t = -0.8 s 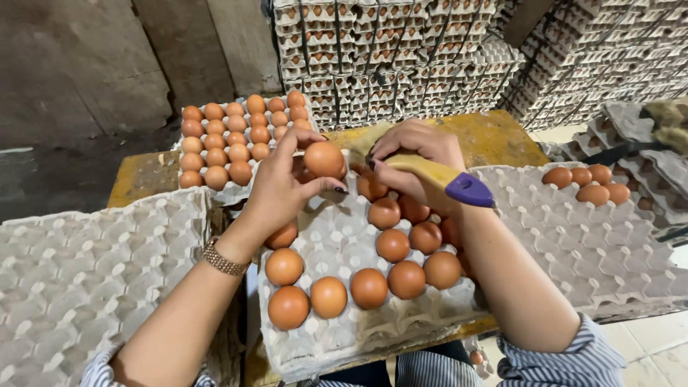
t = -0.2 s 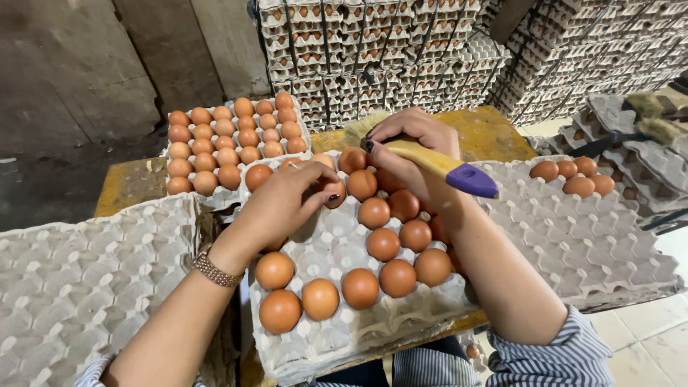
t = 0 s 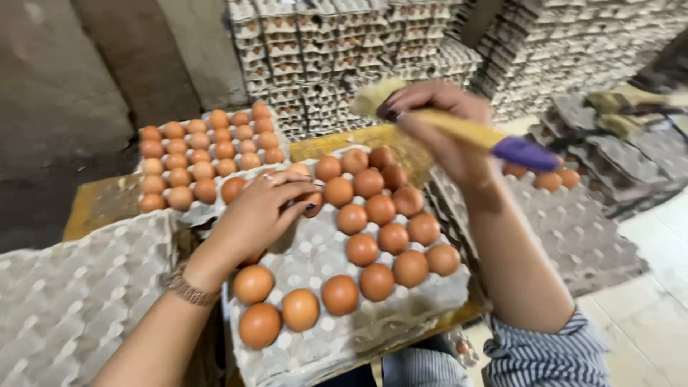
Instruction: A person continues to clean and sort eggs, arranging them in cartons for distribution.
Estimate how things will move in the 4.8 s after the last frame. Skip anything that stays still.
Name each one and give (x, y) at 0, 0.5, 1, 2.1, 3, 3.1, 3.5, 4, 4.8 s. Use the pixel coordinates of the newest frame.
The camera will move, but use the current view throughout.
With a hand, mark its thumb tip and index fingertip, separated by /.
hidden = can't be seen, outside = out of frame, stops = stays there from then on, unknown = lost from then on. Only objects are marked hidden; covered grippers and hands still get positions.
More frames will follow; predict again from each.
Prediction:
brush with purple-tipped wooden handle: (454, 128) (584, 155) (554, 165) (411, 157) (324, 209) (322, 210) (354, 142) (372, 187) (373, 175)
brown egg: (547, 181) (547, 181) (549, 180) (381, 200) (310, 229) stops
brown egg: (568, 178) (568, 178) hidden (348, 180) (262, 152) (264, 155) (262, 155) (270, 171) (279, 170)
left hand: (309, 203)/(318, 189) (306, 207)/(313, 190) (297, 212)/(302, 197) (328, 227)/(315, 158) (283, 171)/(258, 126) (284, 172)/(260, 128) (288, 176)/(259, 126) (297, 204)/(277, 143) (297, 202)/(284, 144)
right hand: (397, 111)/(399, 109) (578, 175)/(582, 168) (532, 188)/(557, 178) (410, 208)/(371, 180) (325, 242)/(333, 214) (326, 242)/(332, 214) (323, 148)/(321, 160) (320, 195)/(315, 167) (330, 185)/(333, 171)

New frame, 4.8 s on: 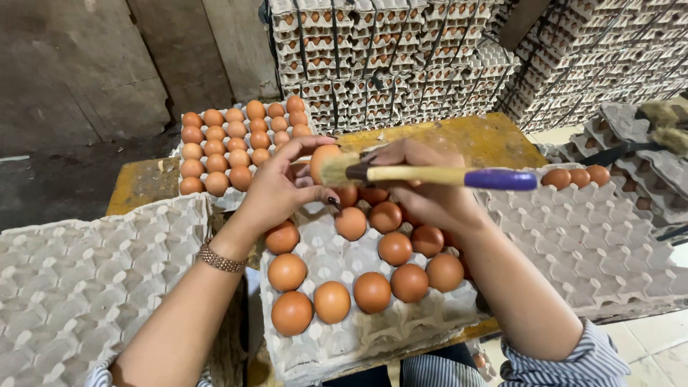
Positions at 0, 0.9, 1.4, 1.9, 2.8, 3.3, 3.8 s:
brush with purple-tipped wooden handle: (423, 174) (436, 164) (431, 158) (431, 166) (422, 165) (457, 143) (423, 180)
brown egg: (326, 163) (325, 171) (330, 184) (337, 194) (334, 193) (336, 182) (313, 149)
left hand: (339, 196)/(330, 138) (334, 206)/(327, 146) (338, 215)/(335, 160) (348, 226)/(345, 172) (346, 218)/(347, 150) (350, 200)/(345, 155) (305, 141)/(300, 129)
right hand: (377, 181)/(381, 167) (376, 183)/(390, 168) (377, 187)/(389, 170) (369, 188)/(386, 179) (358, 178)/(373, 174) (389, 153)/(409, 142) (366, 187)/(377, 170)

